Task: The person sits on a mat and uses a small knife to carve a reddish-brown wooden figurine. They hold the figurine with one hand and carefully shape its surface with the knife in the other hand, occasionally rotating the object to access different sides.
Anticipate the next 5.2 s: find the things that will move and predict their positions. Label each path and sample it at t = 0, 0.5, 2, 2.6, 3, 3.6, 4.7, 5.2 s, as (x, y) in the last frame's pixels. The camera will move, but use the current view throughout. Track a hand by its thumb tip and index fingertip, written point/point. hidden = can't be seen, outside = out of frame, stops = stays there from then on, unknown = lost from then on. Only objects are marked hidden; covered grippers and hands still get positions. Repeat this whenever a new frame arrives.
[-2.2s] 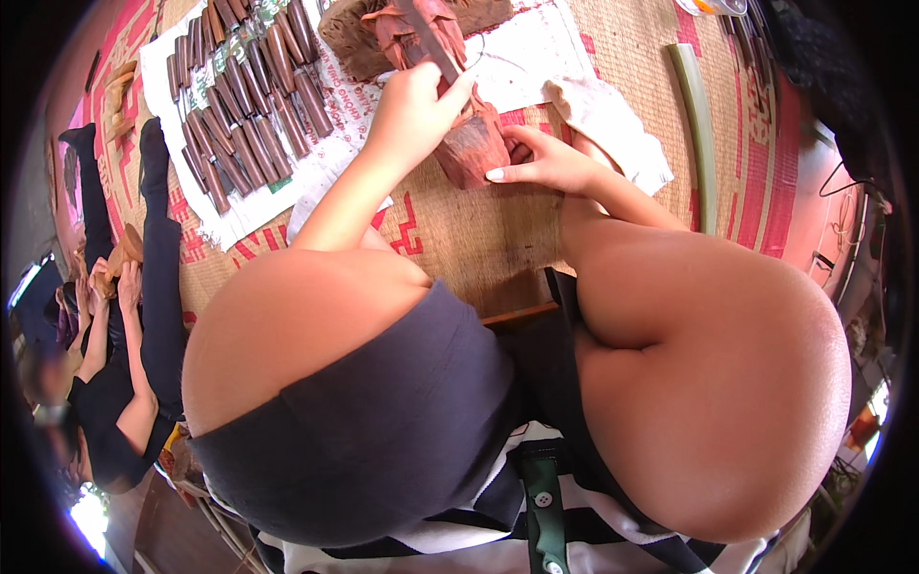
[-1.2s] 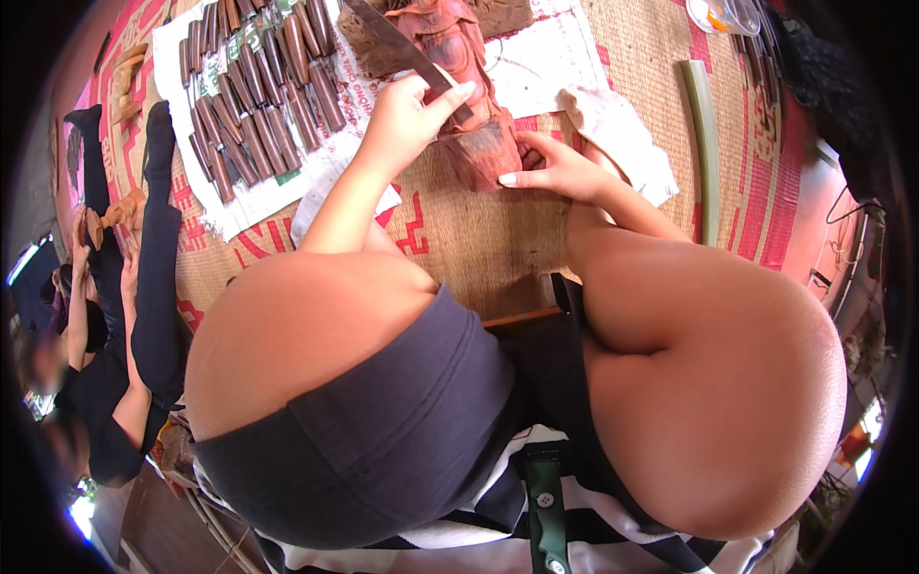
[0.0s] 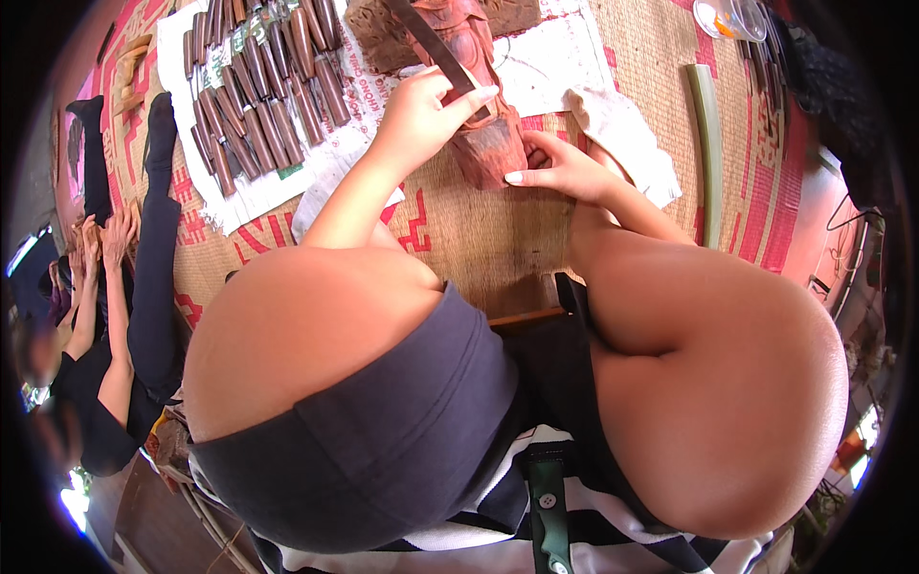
flat metal carving knife: (438, 53) (423, 53) (415, 61) (416, 58) (412, 59) (432, 51) stops

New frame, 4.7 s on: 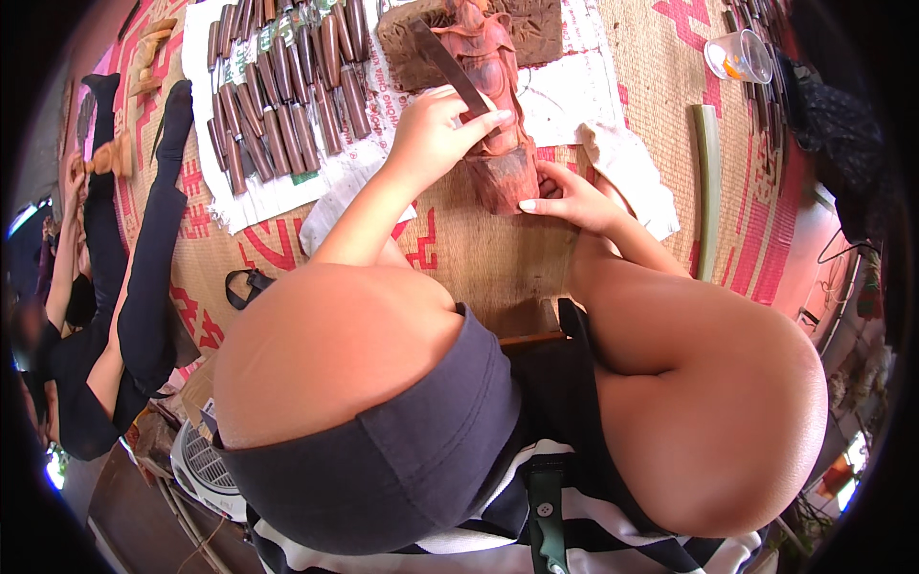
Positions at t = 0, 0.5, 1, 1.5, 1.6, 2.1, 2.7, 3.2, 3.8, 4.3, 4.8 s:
flat metal carving knife: (455, 76) (457, 80) (476, 82) (470, 78) (476, 85) (465, 84) (455, 81) (491, 76) (506, 73) stops
left hand: (506, 123)/(497, 119) (506, 121)/(494, 120) (509, 130)/(501, 125) (511, 122)/(503, 116) (513, 126)/(505, 121) (507, 126)/(500, 122) (505, 125)/(501, 124) (520, 119)/(500, 117) stops

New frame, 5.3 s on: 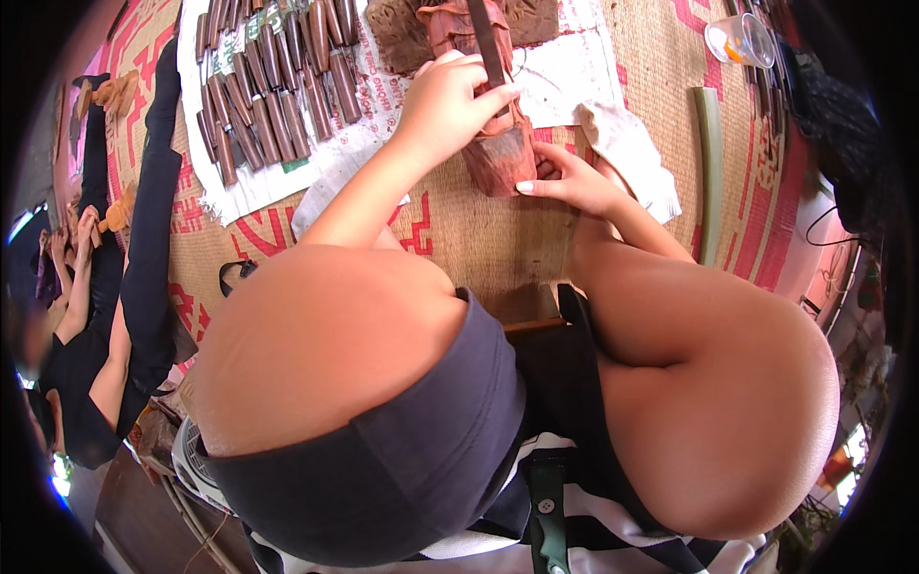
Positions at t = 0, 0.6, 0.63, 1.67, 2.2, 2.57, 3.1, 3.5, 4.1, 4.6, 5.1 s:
reddish-brown wooden figurine: (485, 83) (484, 84) (485, 84) (487, 82) (487, 83) (488, 84) (477, 85) (485, 84) (484, 84) (487, 80) (474, 67)
flat metal carving knife: (490, 55) (484, 57) (487, 59) (452, 57) (464, 60) (475, 60) (482, 53) (493, 60) (507, 62) (465, 49) (560, 58)
left hand: (517, 96)/(504, 93) (512, 94)/(499, 92) (514, 97)/(501, 94) (497, 100)/(487, 104) (504, 97)/(494, 106) (510, 95)/(499, 104) (511, 97)/(500, 101) (516, 101)/(504, 104) (524, 102)/(515, 99) (502, 98)/(494, 100) (517, 147)/(486, 133)

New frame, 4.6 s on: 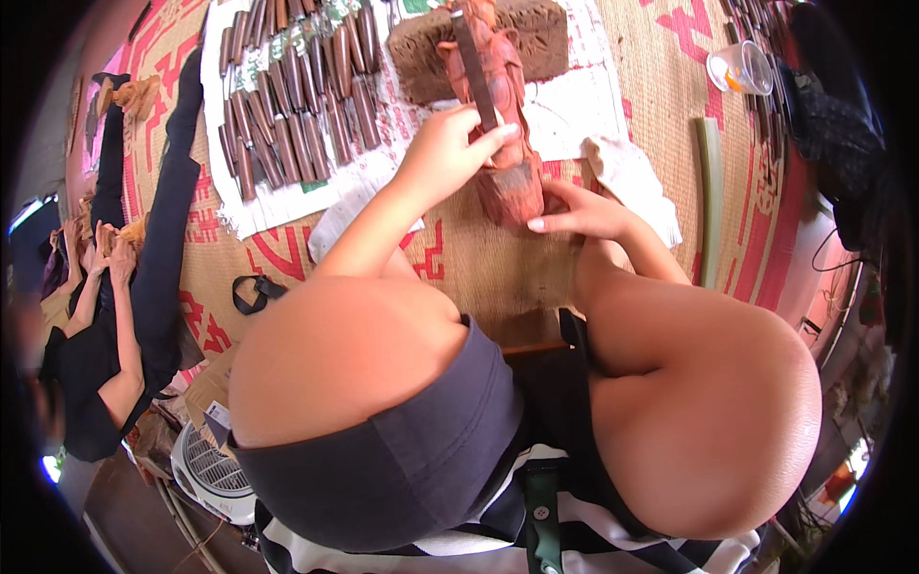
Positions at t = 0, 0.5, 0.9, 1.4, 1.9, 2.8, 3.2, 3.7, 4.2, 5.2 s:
flat metal carving knife: (478, 83) (566, 96) (582, 99) (607, 129) (599, 144) (561, 111) (556, 105) (584, 103) (477, 135) (498, 106)
left hand: (512, 132)/(504, 134) (526, 181)/(496, 167) (476, 195)/(462, 156) (466, 194)/(469, 195) (446, 182)/(452, 188) (439, 185)/(445, 188) (437, 184)/(444, 187) (437, 183)/(443, 188) (484, 195)/(490, 179) (505, 133)/(502, 126)
right hand: (531, 225)/(524, 193) (535, 119)/(529, 126) (546, 108)/(550, 105) (551, 112)/(545, 117) (540, 140)/(536, 128) (520, 164)/(523, 155) (521, 158)/(527, 148) (523, 141)/(528, 123) (498, 218)/(525, 205) (519, 211)/(525, 167)

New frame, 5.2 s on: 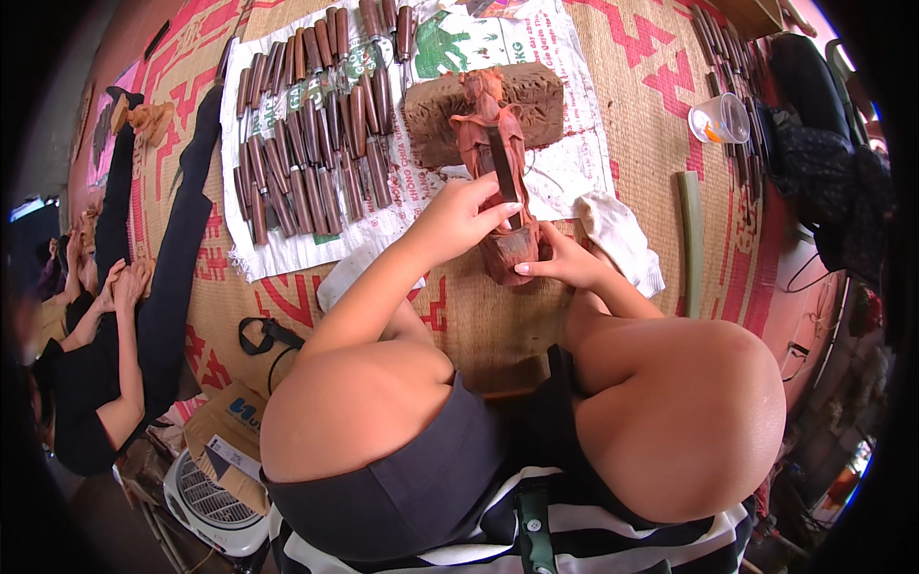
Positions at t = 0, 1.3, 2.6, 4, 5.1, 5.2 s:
flat metal carving knife: (504, 177) (406, 163) (461, 208) (459, 234) (418, 195) (421, 197)
left hand: (509, 202)/(506, 195) (439, 177)/(437, 173) (498, 213)/(495, 210) (501, 222)/(489, 219) (463, 185)/(458, 177) (465, 187)/(461, 178)
right hand: (519, 270)/(524, 227) (496, 268)/(531, 231) (521, 251)/(571, 204) (520, 251)/(569, 204) (509, 269)/(530, 228) (510, 268)/(529, 230)

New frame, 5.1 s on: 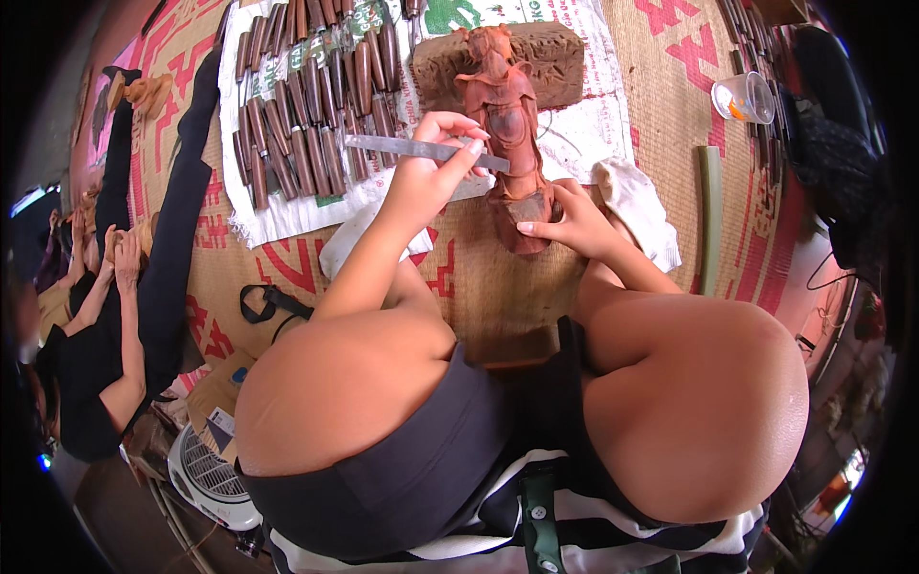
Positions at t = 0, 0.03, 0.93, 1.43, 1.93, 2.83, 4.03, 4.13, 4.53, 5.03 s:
flat metal carving knife: (428, 151) (432, 153) (487, 136) (483, 142) (458, 145) (474, 139) (485, 148) (486, 141) (518, 132) (510, 118)
left hand: (478, 141)/(472, 133) (480, 143)/(475, 133) (522, 171)/(519, 167) (522, 165)/(517, 165) (511, 149)/(499, 144) (516, 158)/(520, 148) (522, 162)/(524, 159) (528, 162)/(530, 157) (539, 161)/(537, 153) (540, 151)/(538, 151)

